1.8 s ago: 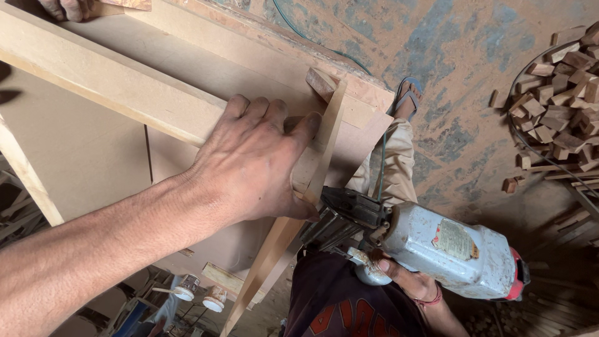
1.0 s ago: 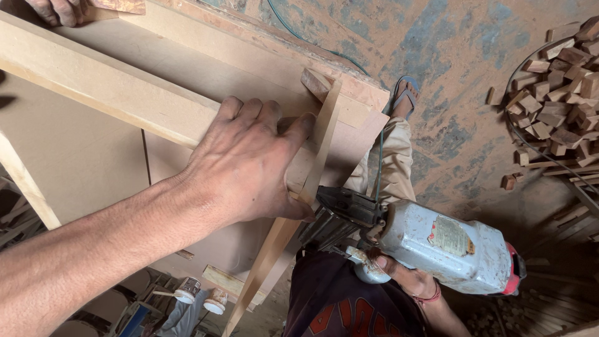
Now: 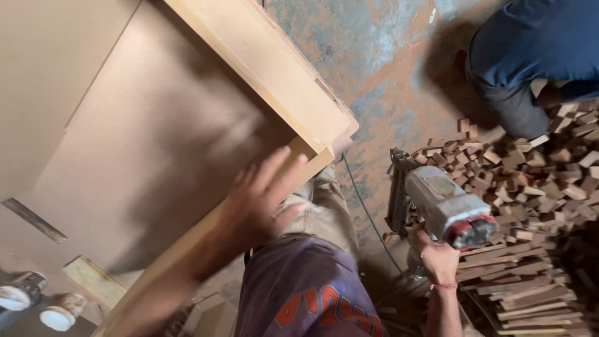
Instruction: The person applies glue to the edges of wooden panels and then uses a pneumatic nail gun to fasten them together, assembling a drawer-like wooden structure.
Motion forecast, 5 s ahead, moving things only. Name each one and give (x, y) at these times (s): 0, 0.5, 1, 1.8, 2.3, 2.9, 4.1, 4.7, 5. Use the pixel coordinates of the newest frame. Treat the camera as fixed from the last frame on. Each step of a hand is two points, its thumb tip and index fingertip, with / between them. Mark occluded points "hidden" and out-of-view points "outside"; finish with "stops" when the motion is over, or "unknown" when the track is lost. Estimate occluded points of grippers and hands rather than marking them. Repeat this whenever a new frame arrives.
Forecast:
grey pneumatic nail gun with red cap: (438, 204) (427, 154) (390, 159) (416, 158) (418, 154) (377, 167) (356, 161) (373, 173) (351, 188)
left hand: (302, 206)/(299, 156) (312, 172)/(329, 149) (244, 218)/(244, 200) (178, 282)/(176, 275) (182, 286)/(179, 276) (282, 223)/(272, 194) (298, 192)/(287, 164) (349, 136)/(329, 100) (316, 134)/(315, 110)
right hand: (416, 226)/(420, 225) (411, 181)/(412, 177) (401, 184)/(396, 172) (388, 183)/(393, 177) (391, 181)/(394, 175) (369, 185)/(369, 178) (367, 187)/(363, 176) (358, 201)/(361, 189) (335, 211)/(333, 196)

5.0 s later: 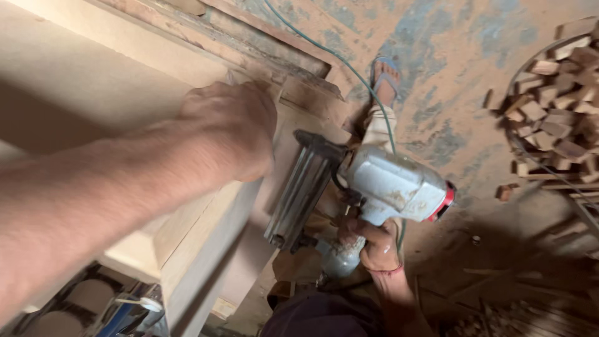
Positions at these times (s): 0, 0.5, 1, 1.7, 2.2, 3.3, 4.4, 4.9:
grey pneumatic nail gun with red cap: (379, 185) (375, 192) (368, 188) (362, 193) (362, 192) (362, 195) (363, 186) (369, 196)
left hand: (239, 164)/(245, 114) (245, 163)/(215, 124) (233, 146)/(219, 133) (236, 148)/(216, 130) (248, 92)/(264, 128) (251, 162)/(209, 134) (104, 117)/(84, 139) (111, 103)/(89, 129)
right hand: (357, 226)/(352, 204) (346, 227)/(339, 221) (338, 223)/(329, 208) (332, 225)/(331, 211) (332, 224)/(331, 220) (333, 227)/(335, 215) (333, 220)/(335, 217) (333, 228)/(331, 216)

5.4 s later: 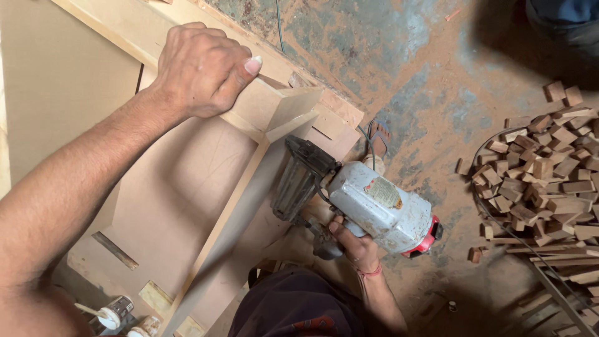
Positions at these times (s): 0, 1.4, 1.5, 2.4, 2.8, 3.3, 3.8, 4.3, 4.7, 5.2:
grey pneumatic nail gun with red cap: (371, 206) outside outside outside outside outside outside (15, 252) (67, 272) (73, 266)
left hand: (257, 59)/(224, 81) (291, 102)/(261, 105) (282, 93)/(261, 109) outside outside outside outside outside/(6, 153) (13, 164)/(27, 165) (2, 178)/(18, 182)
right hand: (334, 225)/(334, 224) outside outside outside outside outside outside (1, 240)/(5, 262) (74, 256)/(59, 287) (103, 300)/(102, 310)

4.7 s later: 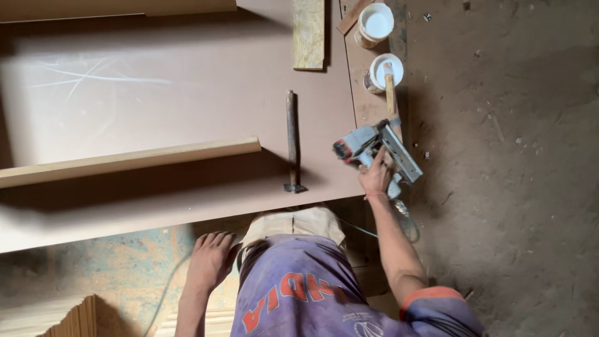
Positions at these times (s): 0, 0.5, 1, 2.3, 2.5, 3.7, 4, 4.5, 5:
grey pneumatic nail gun with red cap: (373, 150) (357, 147) stops
wooden-handled glue brush: (390, 92) (391, 81) (399, 75) (298, 75) (224, 137) outside outside (206, 325) (211, 309)
hinged pair of wooden panels: hidden hidden hidden outside outside outside outside outside (201, 336)
left hand: (236, 247)/(231, 236) (265, 254)/(259, 236) (275, 265)/(264, 260) outside outside outside outside outside outside
right hand: (362, 163)/(388, 140) (380, 95)/(399, 87) (408, 89)/(407, 90) (313, 101)/(303, 98) (252, 144)/(243, 147) outside (236, 316)/outside (251, 273)/(219, 292) (253, 270)/(227, 277)

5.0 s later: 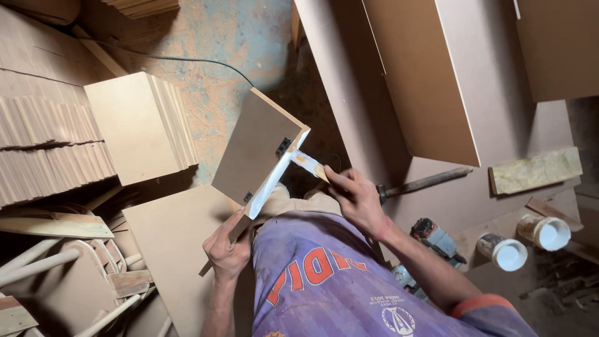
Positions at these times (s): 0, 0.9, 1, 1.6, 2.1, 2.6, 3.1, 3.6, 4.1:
wooden-handled glue brush: (314, 168) (332, 152) (329, 164) (310, 198) (299, 222) (282, 254) (299, 211) (351, 157) (291, 100)
hinged pair of wooden panels: (262, 157) (269, 161) (268, 163) (267, 173) (266, 182) (268, 178) (273, 170) (258, 161) (188, 133)
left hand: (247, 224)/(240, 210) (241, 236)/(242, 214) (238, 241)/(242, 215) (238, 253)/(243, 222) (240, 252)/(247, 222) (244, 242)/(248, 219) (236, 238)/(241, 216) (226, 215)/(217, 207) (141, 151)/(130, 137)
right hand: (334, 191)/(326, 169) (344, 170)/(342, 153) (340, 183)/(337, 164) (329, 215)/(320, 194) (318, 242)/(308, 222) (310, 261)/(302, 242) (325, 232)/(313, 212) (343, 173)/(340, 171) (270, 129)/(271, 106)

